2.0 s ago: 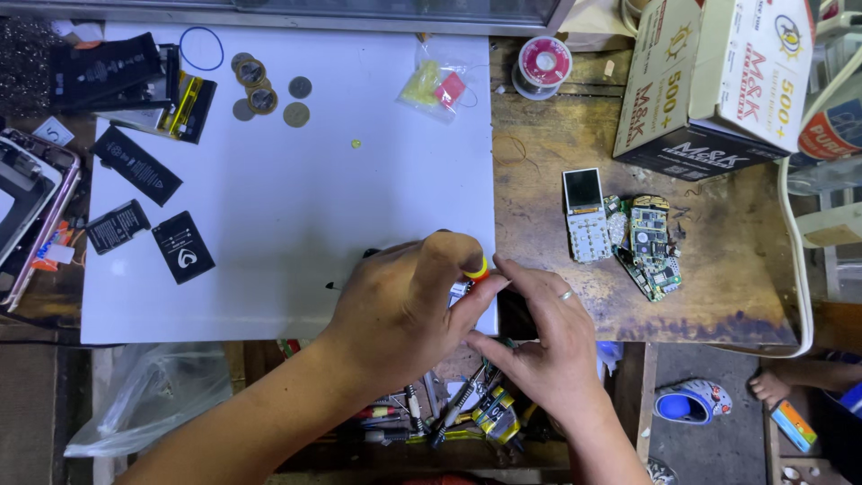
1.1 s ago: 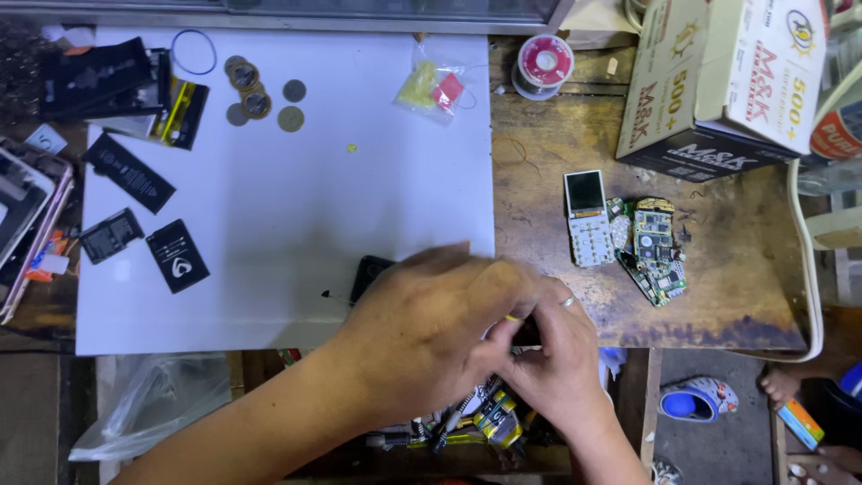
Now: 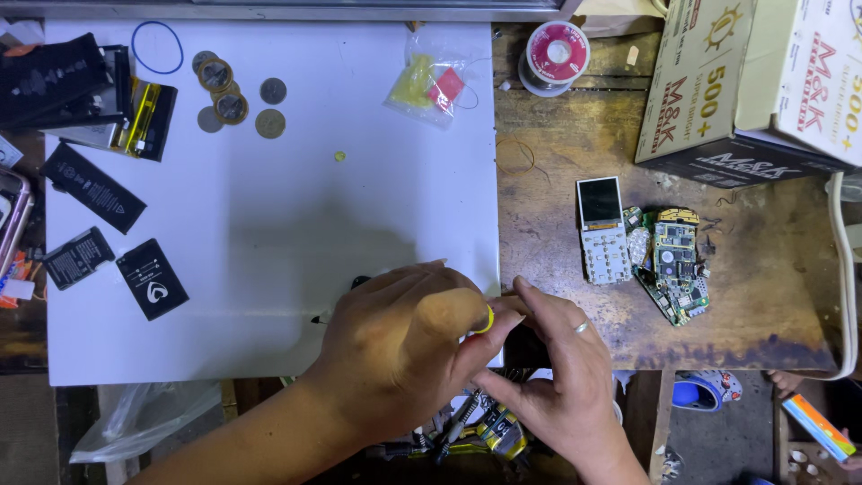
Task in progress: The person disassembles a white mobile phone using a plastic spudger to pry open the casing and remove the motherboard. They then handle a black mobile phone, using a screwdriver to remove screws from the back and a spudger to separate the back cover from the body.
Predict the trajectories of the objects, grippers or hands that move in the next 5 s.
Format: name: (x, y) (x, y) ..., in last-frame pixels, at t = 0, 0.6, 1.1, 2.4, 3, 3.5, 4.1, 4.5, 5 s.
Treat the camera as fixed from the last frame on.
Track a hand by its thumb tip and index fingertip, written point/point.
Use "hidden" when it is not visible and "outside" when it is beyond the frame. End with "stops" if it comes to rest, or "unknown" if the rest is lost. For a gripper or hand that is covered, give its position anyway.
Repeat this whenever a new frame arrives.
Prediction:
orange screwdriver with yellow cap: (483, 321) hidden hidden (348, 319) (342, 435) (369, 439) (402, 466) (420, 461) (420, 462)
black mobile phone: (411, 311) (374, 289) hidden (432, 321) (455, 368) (413, 422) (466, 408) (459, 391) (453, 398)
left hand: (507, 325)/(472, 310) (514, 371)/(530, 345) (517, 344)/(493, 323) (395, 330)/(316, 307) (363, 432)/(366, 399) (413, 456)/(404, 411) (427, 474)/(424, 429) (433, 467)/(435, 428) (433, 465)/(434, 421)
right hand: (469, 375)/(523, 279) (474, 371)/(530, 274) (470, 374)/(535, 273) (470, 368)/(525, 278) (468, 415)/(501, 384) outside/(448, 442) (458, 416)/(479, 329) (456, 417)/(476, 324) (448, 427)/(467, 328)

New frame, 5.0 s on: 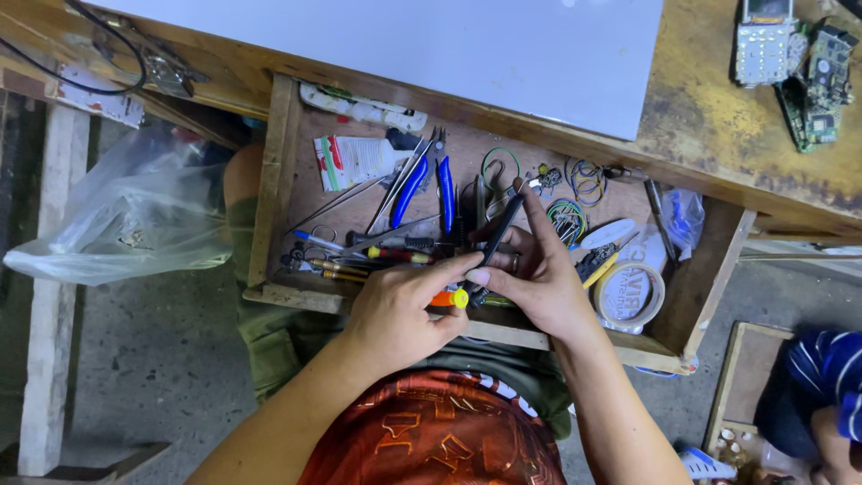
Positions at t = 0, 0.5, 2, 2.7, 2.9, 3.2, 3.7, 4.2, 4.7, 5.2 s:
orange screwdriver with yellow cap: (446, 298) (438, 288) (447, 275) (454, 277) (452, 276) (450, 275) (439, 290) (456, 304) (461, 300) (443, 293)
left hand: (457, 306)/(476, 252) (466, 301)/(474, 251) (469, 281)/(473, 230) (472, 276)/(473, 229) (471, 274)/(472, 228) (472, 273)/(472, 230) (463, 295)/(471, 242) (468, 315)/(482, 255) (470, 305)/(478, 242) (482, 306)/(483, 259)
right hand: (480, 274)/(520, 182) (479, 274)/(516, 183) (468, 293)/(507, 186) (470, 292)/(506, 188) (469, 294)/(505, 188) (469, 295)/(504, 189) (491, 279)/(519, 183) (489, 279)/(524, 182) (491, 281)/(526, 178) (493, 285)/(515, 184)

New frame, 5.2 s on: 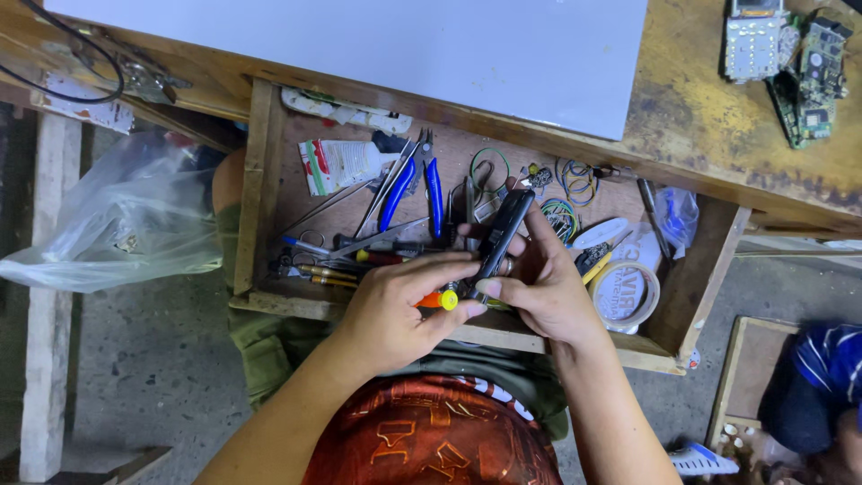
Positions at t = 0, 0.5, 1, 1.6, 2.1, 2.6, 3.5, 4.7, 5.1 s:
orange screwdriver with yellow cap: (435, 299) (448, 309) (455, 317) (450, 316) (434, 299) (428, 283) (399, 261) (403, 261) (392, 252)
black mobile phone: (500, 242) (496, 240) (496, 242) (495, 239) (484, 234) (485, 244) (443, 216) (487, 254) (487, 269)
black phone front cover: hidden hidden hidden hidden (507, 245) (508, 236) (518, 237) (455, 235) (435, 233)
left hand: (474, 312)/(475, 264) (451, 299)/(472, 249) (454, 310)/(467, 257) (452, 297)/(464, 257) (447, 287)/(455, 248) (471, 295)/(458, 237) (427, 257)/(433, 223) (450, 263)/(440, 244) (432, 255)/(420, 230)
right hand: (486, 290)/(507, 188) (483, 285)/(513, 182) (479, 277)/(514, 185) (476, 269)/(508, 188) (484, 272)/(514, 190) (475, 281)/(514, 186) (503, 266)/(505, 204) (506, 245)/(485, 238) (510, 251)/(488, 243)

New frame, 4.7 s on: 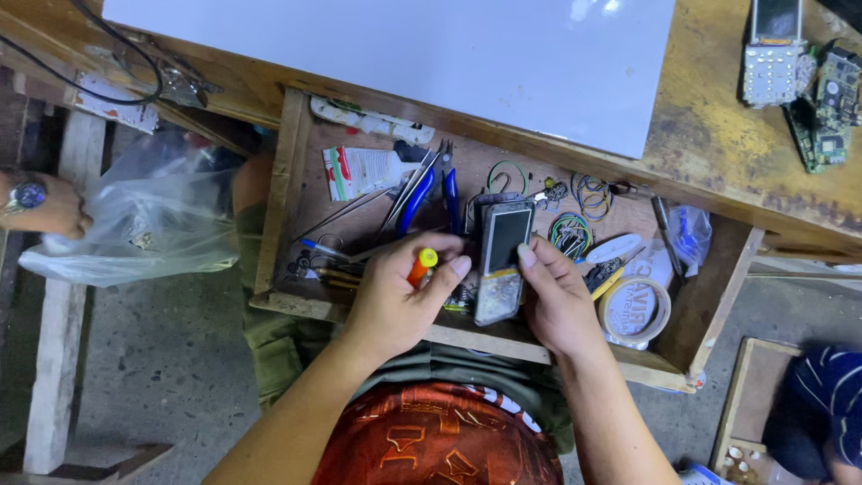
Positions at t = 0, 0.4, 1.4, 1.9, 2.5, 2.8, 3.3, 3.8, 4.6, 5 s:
orange screwdriver with yellow cap: (420, 267) (410, 257) (110, 292) (103, 282) (95, 281) (92, 279) (81, 274) (115, 228) (462, 255) (462, 255)
black mobile phone: (502, 263) (501, 277) (509, 243) (506, 234) (507, 243) (515, 250) (519, 246) (513, 248) (541, 255) (533, 270)
black phone front cover: (471, 242) (452, 240) (148, 261) (147, 258) (139, 251) (133, 252) (165, 248) hidden hidden hidden
flat metal tweezers: (397, 242) (397, 242) (397, 242) (397, 242) (397, 242) (397, 242) (397, 242) (397, 242) (407, 239) (384, 257)
left hand: (467, 270)/(458, 251) (450, 261)/(438, 236) (137, 275)/(143, 278) (136, 265)/(140, 268) (123, 264)/(129, 254) (114, 268)/(122, 260) (100, 256)/(107, 255) (143, 208)/(173, 201) (397, 257)/(388, 241) (397, 266)/(386, 255)
right hand: (522, 255)/(501, 247) (525, 260)/(503, 252) (535, 239)/(518, 240) (533, 239)/(516, 227) (536, 240)/(516, 231) (546, 238)/(511, 227) (557, 235)/(513, 224) (550, 243)/(506, 219) (585, 246)/(534, 227) (597, 254)/(530, 241)

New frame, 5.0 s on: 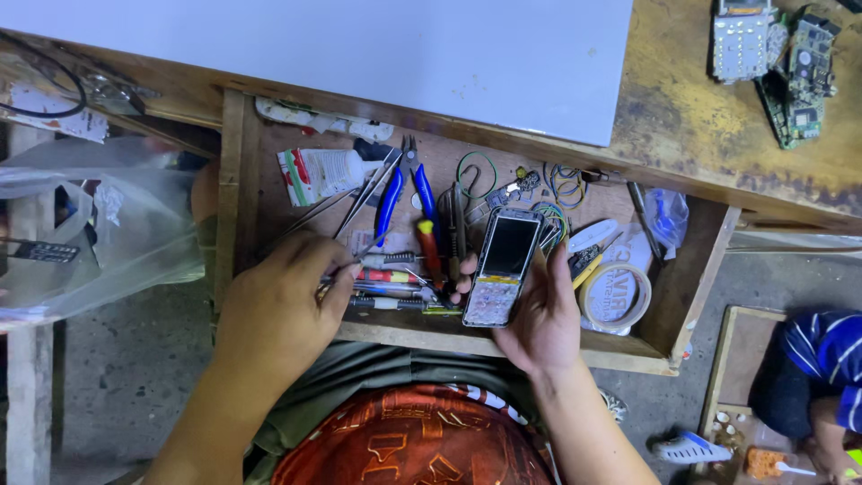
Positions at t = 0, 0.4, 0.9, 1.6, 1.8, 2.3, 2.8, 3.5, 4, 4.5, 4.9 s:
orange screwdriver with yellow cap: (430, 251) (430, 251) (430, 251) (430, 251) (430, 251) (430, 251) (430, 251) (435, 250) (448, 303) (454, 330) (457, 332)
black mobile phone: (501, 268) (490, 271) (494, 270) (477, 389) (471, 391) (465, 387) (465, 387) (463, 381) (466, 381) (471, 386) (472, 387)
flat metal tweezers: (345, 267) (364, 277) (357, 243) hidden hidden hidden hidden hidden hidden hidden hidden
grey and black screwdriver: hidden hidden hidden hidden (376, 323) (395, 298) (364, 270) (450, 282) stops
left hand: (357, 276)/(345, 264) (393, 284)/(390, 272) (387, 258)/(379, 235) (390, 325)/(362, 303) (394, 329)/(375, 311) (393, 312)/(387, 287) (368, 271)/(361, 249) (436, 259)/(423, 245) (458, 315)/(455, 277) (473, 342)/(444, 328) (474, 345)/(449, 331)
right hand: (565, 247)/(495, 238) (543, 248)/(476, 233) (548, 248)/(478, 233) (540, 341)/(450, 365) (525, 341)/(439, 372) (516, 339)/(439, 371) (514, 338)/(436, 367) (514, 333)/(433, 367) (521, 330)/(437, 371) (518, 334)/(445, 380) (517, 335)/(445, 381)

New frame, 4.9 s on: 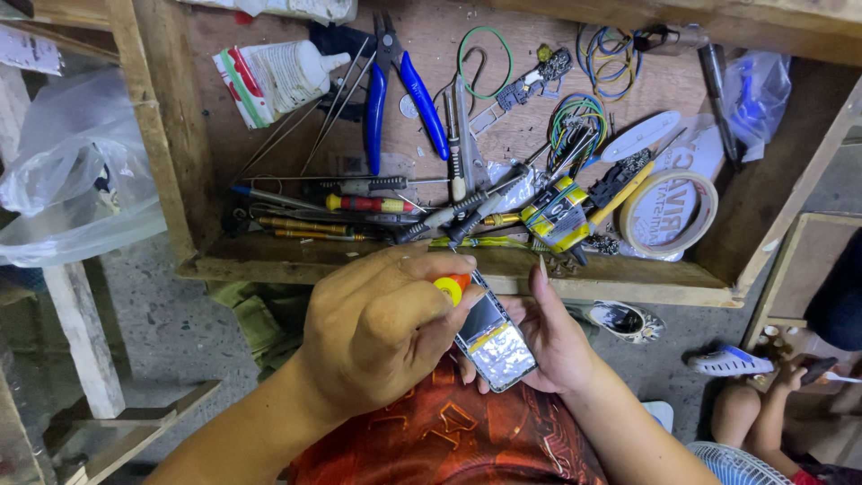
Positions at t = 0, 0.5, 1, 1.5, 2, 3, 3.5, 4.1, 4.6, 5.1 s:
orange screwdriver with yellow cap: (453, 288) (499, 302) (493, 299) (488, 296) (481, 293) (373, 202) (376, 199) (400, 202) (393, 166) (393, 166)
black mobile phone: (490, 331) (503, 356) (497, 345) (494, 348) (486, 333) (479, 323) (552, 212) (565, 218) (579, 202) (573, 200)
left hand: (481, 300)/(437, 290) (497, 343)/(518, 316) (515, 309)/(496, 283) (514, 315)/(486, 293) (499, 318)/(468, 286) (418, 215)/(322, 173) (341, 172)/(299, 159) (391, 227)/(374, 214) (359, 208)/(352, 187) (313, 185)/(300, 165)
right hand: (547, 269)/(458, 324) (548, 269)/(463, 314) (545, 264)/(459, 302) (544, 267)/(465, 318) (542, 268)/(463, 321) (549, 269)/(445, 306) (546, 241)/(586, 162) (628, 189)/(546, 175) (646, 175)/(559, 158) (639, 173)/(555, 156)

